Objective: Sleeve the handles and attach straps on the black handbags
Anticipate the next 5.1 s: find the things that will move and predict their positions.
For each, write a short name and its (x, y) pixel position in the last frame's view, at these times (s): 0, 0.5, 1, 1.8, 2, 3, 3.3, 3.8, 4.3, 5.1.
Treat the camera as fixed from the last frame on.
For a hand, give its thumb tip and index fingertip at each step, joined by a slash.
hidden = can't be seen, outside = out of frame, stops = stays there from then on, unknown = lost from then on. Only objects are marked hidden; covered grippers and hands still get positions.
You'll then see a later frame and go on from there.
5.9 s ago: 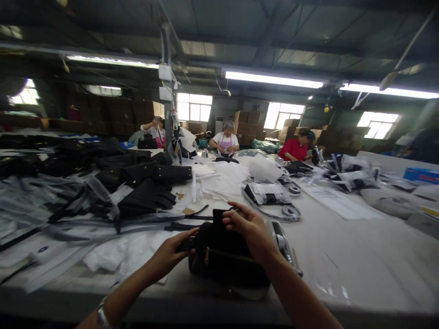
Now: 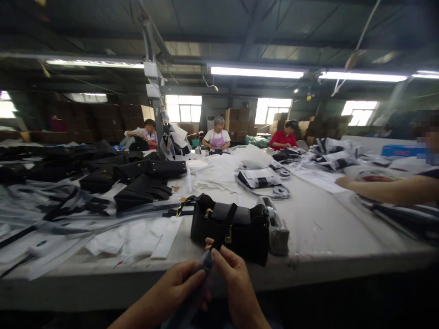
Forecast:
black handbag: (230, 228) (230, 228) (230, 228) (228, 233) (226, 236) (232, 239) (231, 239) (232, 239) (230, 238) (227, 239)
long black strap in plastic sleeve: (195, 288) (220, 272) (215, 232) (208, 213) (208, 215) (219, 221) (216, 223) (219, 222) (216, 221) (212, 225)
left hand: (207, 271)/(210, 282) (238, 263)/(235, 268) (249, 216)/(242, 223) (253, 205)/(241, 209) (254, 211)/(242, 214) (260, 218)/(252, 220) (258, 215)/(249, 217) (261, 218)/(250, 218) (259, 216)/(245, 218) (252, 220)/(242, 221)
right hand: (214, 250)/(209, 242) (239, 240)/(228, 235) (279, 226)/(270, 220) (254, 218)/(255, 213) (253, 223)/(254, 216) (256, 226)/(259, 220) (254, 224)/(258, 219) (255, 224)/(258, 221) (252, 225)/(255, 216) (245, 225)/(249, 220)

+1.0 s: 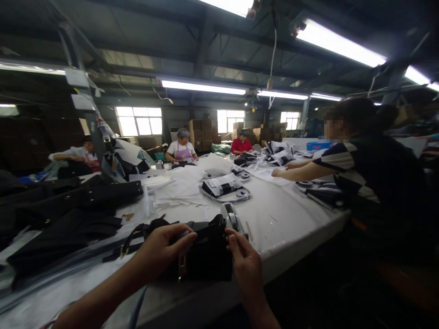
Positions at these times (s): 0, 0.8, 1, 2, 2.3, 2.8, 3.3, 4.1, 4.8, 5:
black handbag: (199, 253) (185, 259) (184, 262) (191, 263) (191, 263) (192, 263) (190, 263) (187, 265) stops
long black strap in plastic sleeve: (161, 267) (150, 245) (151, 248) (165, 251) (163, 254) (167, 252) (164, 251) (159, 259) stops
left hand: (198, 235)/(194, 245) (204, 220)/(195, 227) (206, 226)/(197, 232) (214, 232)/(207, 236) (213, 229)/(206, 232) (216, 230)/(207, 234) (214, 230)/(202, 235) (209, 235)/(199, 240) (206, 235)/(192, 239) (206, 237)/(196, 242)
right hand: (232, 235)/(226, 230) (208, 234)/(209, 227) (209, 239)/(209, 231) (212, 241)/(214, 234) (211, 240)/(214, 233) (211, 239)/(214, 235) (209, 241)/(211, 230) (202, 244)/(206, 236) stops

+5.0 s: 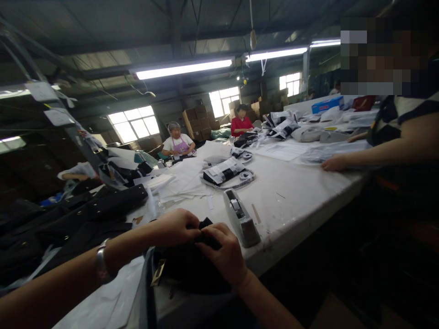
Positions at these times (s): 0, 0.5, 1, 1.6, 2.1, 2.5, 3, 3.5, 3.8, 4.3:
long black strap in plastic sleeve: (149, 267) (149, 276) (147, 288) (148, 292) (150, 291) (152, 290) (156, 282) (160, 279) (159, 281) (158, 292)
left hand: (201, 234)/(193, 240) (207, 240)/(210, 224) (208, 249)/(211, 235) (207, 247)/(209, 235) (208, 245)/(210, 234) (209, 245)/(211, 232) (215, 235)/(206, 237) (216, 236)/(207, 236) (210, 239)/(205, 234) (211, 241)/(210, 235)
right hand: (199, 244)/(200, 234) (208, 238)/(208, 232) (209, 238)/(211, 238) (245, 258)/(248, 263) (253, 262)/(253, 264) (225, 246)/(221, 237) (217, 241)/(217, 242) (217, 241)/(216, 239) (215, 240)/(216, 241) (214, 244)/(215, 243)

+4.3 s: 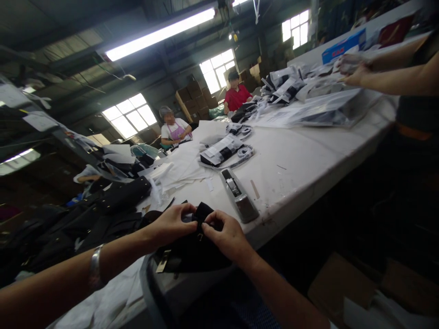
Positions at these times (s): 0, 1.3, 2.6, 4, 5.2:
black handbag: (191, 245) (186, 245) (112, 285) stops
long black strap in plastic sleeve: (147, 277) (138, 281) (30, 235) hidden (112, 223)
short black strap with gold buckle: (135, 233) (135, 233) (135, 233) (135, 233) (101, 221)
left hand: (199, 225)/(200, 219) (191, 217)/(196, 208) (44, 265)/(100, 259) unknown

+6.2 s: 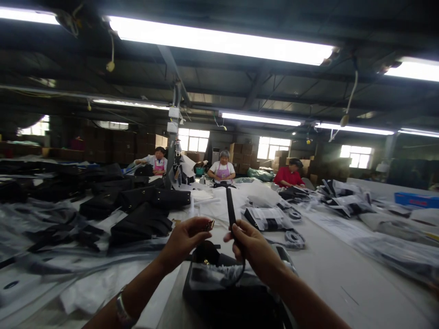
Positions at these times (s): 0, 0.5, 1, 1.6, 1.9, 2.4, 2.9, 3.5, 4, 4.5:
long black strap in plastic sleeve: (235, 233) (224, 241) (219, 239) (224, 215) (246, 211) (255, 218) (240, 233) (243, 230) (245, 223) (239, 215)
short black strap with gold buckle: (208, 228) (208, 238) (203, 234) (208, 238) (214, 240) (212, 244) (211, 244) (209, 244) (213, 247) (207, 248)
left hand: (212, 234)/(211, 223) (211, 240)/(213, 229) (207, 233)/(208, 226) (223, 240)/(223, 233) (225, 246)/(228, 241) (224, 249)/(226, 242) (222, 248)/(222, 235) (225, 243)/(219, 242) (226, 249)/(219, 247) (221, 246)/(217, 245)
right hand: (232, 224)/(229, 231) (223, 235)/(222, 247) (222, 233)/(221, 241) (229, 193)/(220, 196) (279, 166)/(267, 170) (241, 224)/(234, 225) (252, 225)/(239, 227) (242, 229)/(231, 227) (230, 233)/(223, 229) (241, 207)/(235, 203)

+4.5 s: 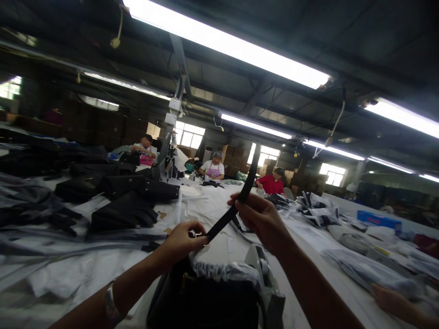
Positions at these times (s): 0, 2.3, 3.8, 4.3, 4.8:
long black strap in plastic sleeve: (232, 212) (172, 229) (199, 233) (200, 214) (173, 218)
short black strap with gold buckle: (197, 239) hidden (184, 244) stops
left hand: (210, 239)/(206, 238) (201, 239)/(203, 229) (199, 242)/(197, 230) (189, 236)/(187, 228) (172, 249)/(179, 243)
right hand: (237, 204)/(231, 200) (180, 236)/(173, 252) (202, 237)/(198, 221) (190, 244)/(189, 247) (193, 232)/(189, 243)

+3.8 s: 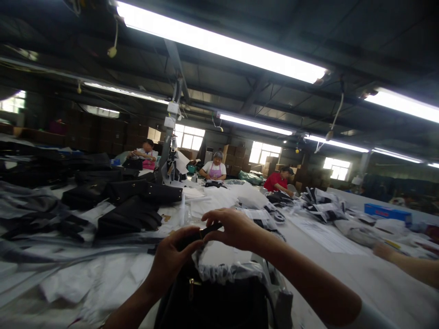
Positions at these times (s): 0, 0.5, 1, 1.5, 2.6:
long black strap in plastic sleeve: (202, 233) (203, 214) (176, 219) (178, 222) (184, 227)
left hand: (203, 242)/(200, 231) (193, 237)/(190, 229) (177, 250)/(183, 244) (164, 212)/(176, 210) (169, 224)/(179, 222)
right hand: (206, 237)/(200, 222) (193, 245)/(193, 248) (196, 233)/(193, 244) (195, 230)/(195, 244) (192, 244)/(193, 246)

